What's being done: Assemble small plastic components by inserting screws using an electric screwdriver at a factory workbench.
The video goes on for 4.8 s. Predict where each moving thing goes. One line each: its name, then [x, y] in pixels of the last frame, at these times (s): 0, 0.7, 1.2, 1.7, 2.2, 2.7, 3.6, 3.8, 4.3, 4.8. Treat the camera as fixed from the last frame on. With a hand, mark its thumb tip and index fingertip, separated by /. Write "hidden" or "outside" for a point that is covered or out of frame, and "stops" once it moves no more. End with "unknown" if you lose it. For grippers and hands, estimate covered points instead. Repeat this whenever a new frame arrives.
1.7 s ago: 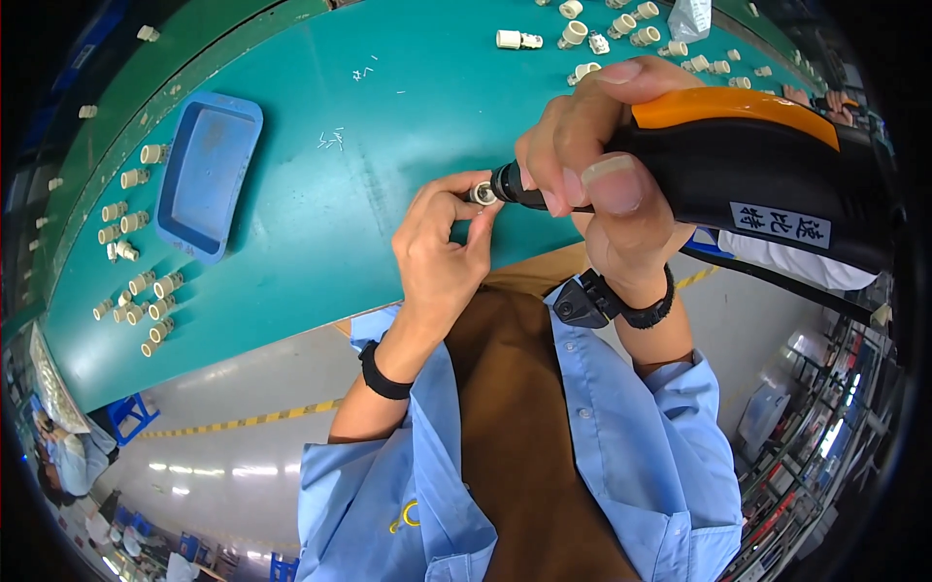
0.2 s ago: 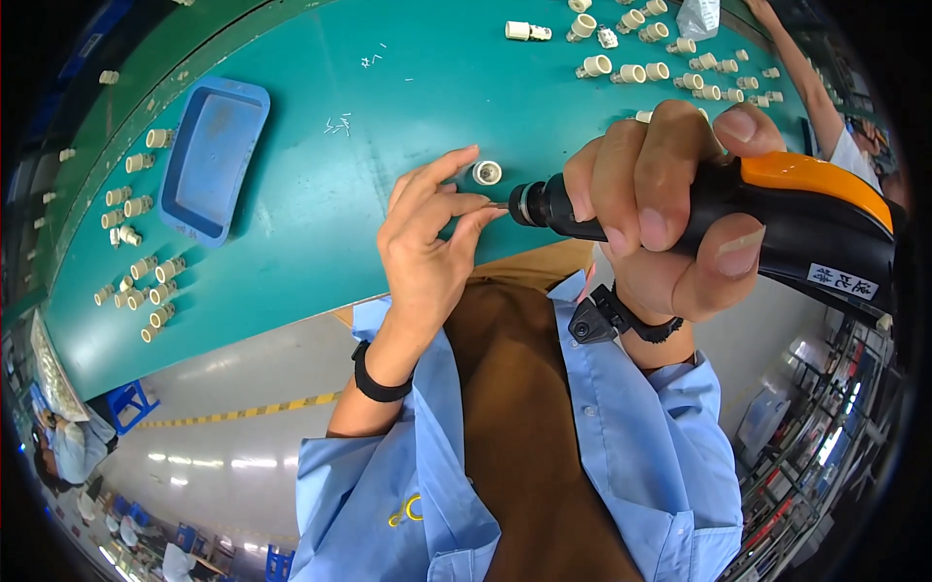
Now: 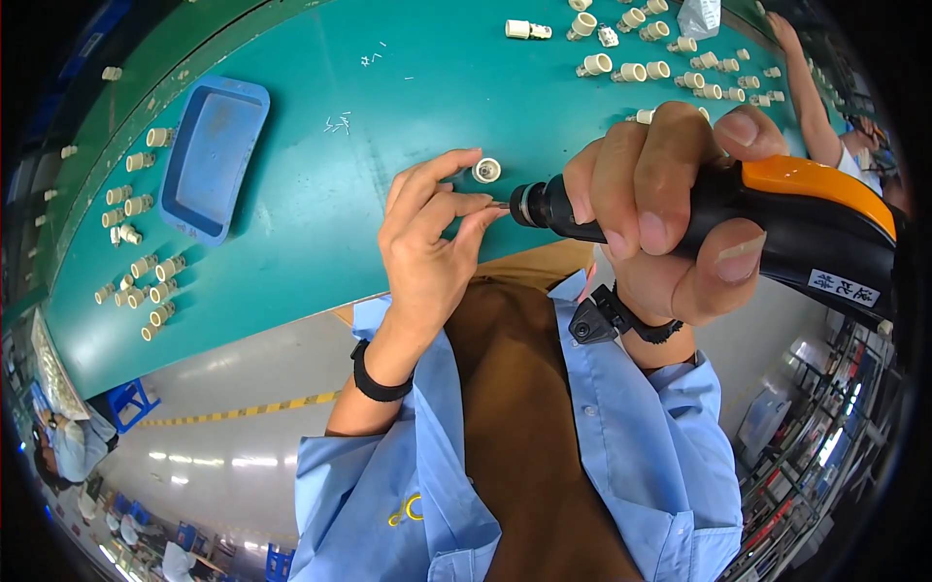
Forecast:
black and orange electric screwdriver: [721, 214] [744, 228] [751, 215] [753, 208] [669, 149] [669, 130] [803, 173] [800, 183] [805, 175] [814, 192]
cream plastic socket component: [486, 170] [486, 170] [486, 170] [486, 170] [493, 174] [495, 173] outside outside outside outside
left hand: [495, 209]/[481, 202] [510, 214]/[505, 201] [507, 207]/[488, 197] [511, 188]/[488, 156] [502, 184]/[489, 160] [503, 182]/[490, 160] outside outside outside outside
right hand: [754, 291]/[737, 107] [792, 320]/[801, 122] [840, 345]/[857, 178] [827, 333]/[841, 149] [651, 188]/[634, 14] [601, 155]/[595, 34] [827, 245]/[755, 109] [820, 250]/[766, 130] [821, 236]/[782, 139] [825, 252]/[782, 145]

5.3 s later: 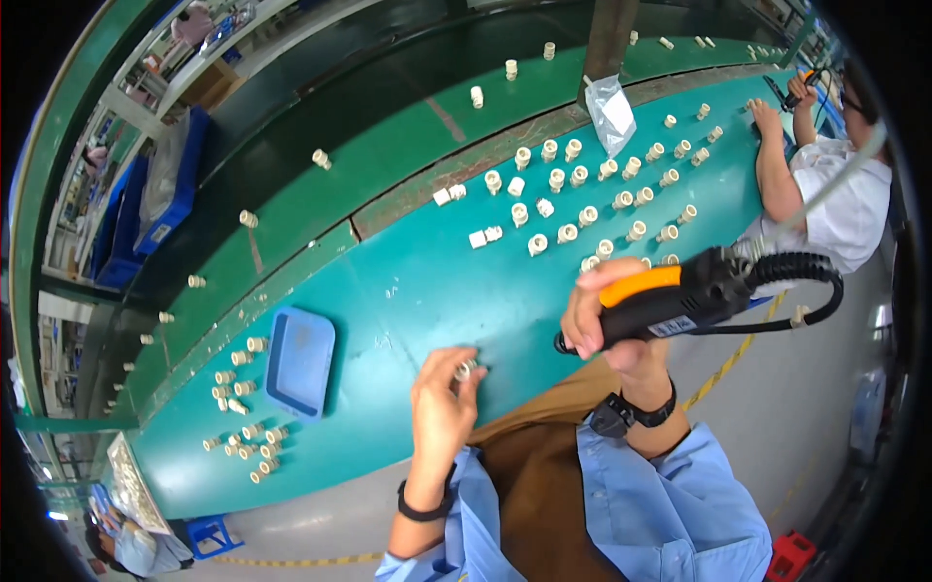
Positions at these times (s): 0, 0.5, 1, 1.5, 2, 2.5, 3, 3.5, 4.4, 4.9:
black and orange electric screwdriver: [658, 301] [575, 317] [426, 223] [423, 205] [471, 237] [505, 285] [483, 334] [478, 348] [495, 311] [503, 297]
cream plastic socket component: [465, 371] [466, 338] [456, 342] [456, 342] [456, 342] [456, 342] hidden hidden [461, 339] [461, 340]
left hand: [473, 372]/[473, 358] [483, 341]/[470, 316] [457, 376]/[425, 353] [453, 372]/[435, 356] [437, 320]/[417, 303] [430, 333]/[427, 327] [443, 344]/[433, 344] [451, 351]/[438, 352] [474, 342]/[462, 355] [476, 342]/[464, 354]
right hand: [639, 370]/[580, 269] [609, 341]/[545, 247] [410, 231]/[395, 179] [402, 213]/[397, 172] [457, 235]/[442, 181] [501, 286]/[468, 224] [470, 345]/[436, 272] [457, 363]/[429, 298] [451, 333]/[437, 267] [438, 324]/[431, 285]

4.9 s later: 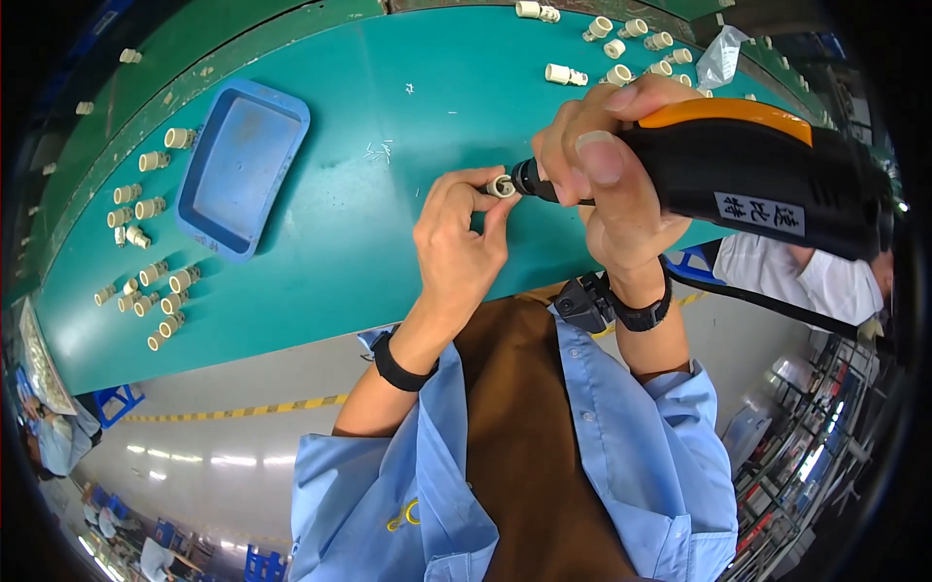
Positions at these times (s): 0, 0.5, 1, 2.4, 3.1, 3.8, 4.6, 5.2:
black and orange electric screwdriver: [711, 170] [768, 270] [768, 274] [745, 294] [737, 289] [745, 291] [707, 192] [686, 187]
left hand: [504, 195]/[488, 205] [499, 203]/[489, 202] [488, 221]/[495, 211] [523, 242]/[502, 231] [528, 239]/[502, 231] [538, 242]/[514, 212] [502, 204]/[495, 179] [504, 208]/[496, 181]
right hand: [557, 151]/[585, 89] [804, 327]/[822, 211] [805, 346]/[826, 230] [781, 384]/[814, 272] [768, 387]/[801, 259] [777, 383]/[812, 252] [677, 229]/[703, 92] [618, 205]/[641, 118]

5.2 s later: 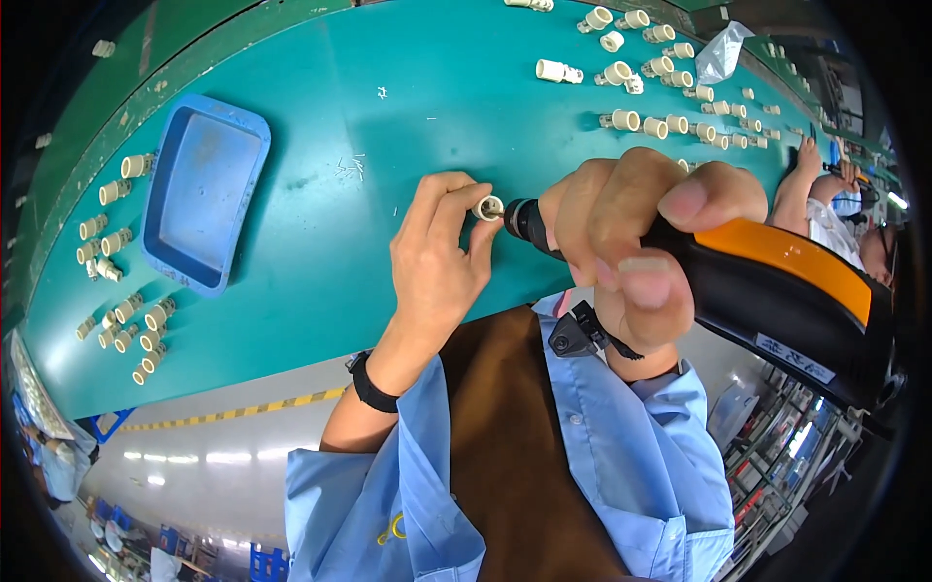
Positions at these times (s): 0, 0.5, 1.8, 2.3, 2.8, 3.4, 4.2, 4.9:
black and orange electric screwdriver: [721, 276] [778, 331] [811, 302] [832, 365] [799, 257] [577, 13] [525, 71] [748, 229]
cream plastic socket component: [489, 208] [478, 194] hidden outside outside hidden hidden hidden
cream plastic socket component: hidden hidden outside [571, 275] [507, 223] [506, 221] stops
left hand: [492, 219]/[483, 192] [487, 204]/[480, 184] outside [500, 250]/[507, 219] [508, 225]/[504, 201] [512, 238]/[511, 203] [370, 212]/[346, 184] [444, 194]/[434, 158]
right hand: [639, 284]/[681, 178] [702, 341]/[743, 231] [786, 358]/[798, 281] [787, 438]/[837, 290] [803, 271]/[837, 130] [577, 58]/outside [503, 138]/outside [796, 311]/[843, 172]

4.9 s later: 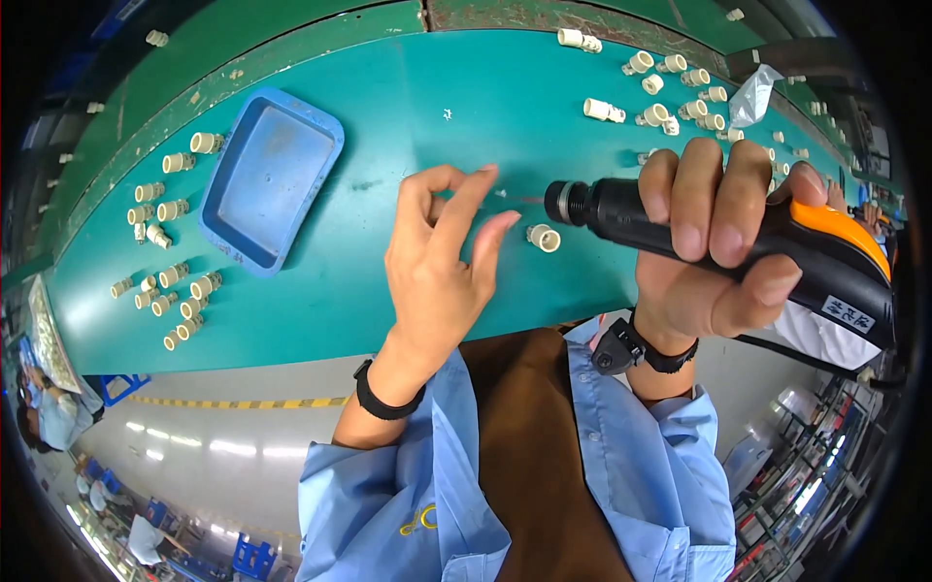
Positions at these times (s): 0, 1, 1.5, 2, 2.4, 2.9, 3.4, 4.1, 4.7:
black and orange electric screwdriver: [743, 240] [768, 303] [785, 330] [763, 310] [747, 301] [728, 287] [754, 337] [736, 317] [736, 300]
left hand: [494, 213]/[490, 179] [537, 240]/[538, 234] [542, 263]/[525, 270] [542, 239]/[527, 253] [541, 240]/[529, 255] [545, 243]/[533, 252] [541, 238]/[531, 248] stops
right hand: [787, 310]/[819, 187] [798, 399]/[852, 301] [796, 401]/[848, 284] [740, 318]/[774, 188] [680, 314]/[713, 185] [640, 257]/[684, 175] [774, 404]/[822, 314] [726, 359]/[762, 254] [730, 334]/[743, 242]

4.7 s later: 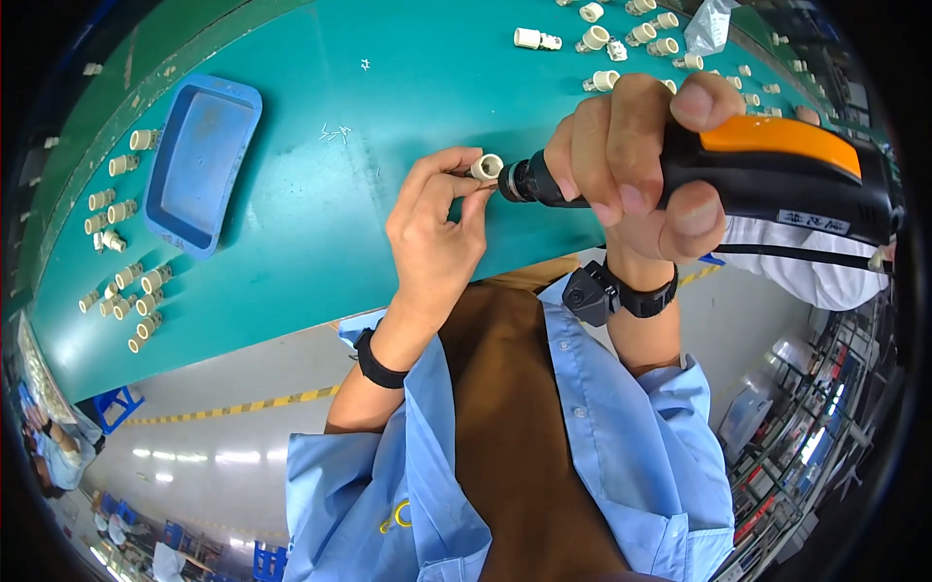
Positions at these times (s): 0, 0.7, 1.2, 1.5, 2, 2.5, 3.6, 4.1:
black and orange electric screwdriver: [706, 175] [752, 241] [744, 163] [719, 140] [717, 114] [835, 276] [824, 252] [832, 306]
cream plastic socket component: [488, 167] [480, 168] [477, 168] [476, 167] [478, 167] outside hidden hidden
cream plastic socket component: hidden hidden hidden hidden hidden outside hidden [462, 203]
left hand: [482, 184]/[476, 184] [486, 177]/[472, 151] [477, 178]/[473, 153] [478, 181]/[473, 155] [485, 174]/[476, 153] outside outside [475, 218]/[470, 190]
right hand: [710, 229]/[692, 89] [790, 321]/[830, 189] [660, 195]/[680, 33] [591, 172]/[619, 29] [563, 131]/[605, 37] [839, 349]/[827, 233] [830, 317]/[814, 237] [806, 380]/[824, 239]

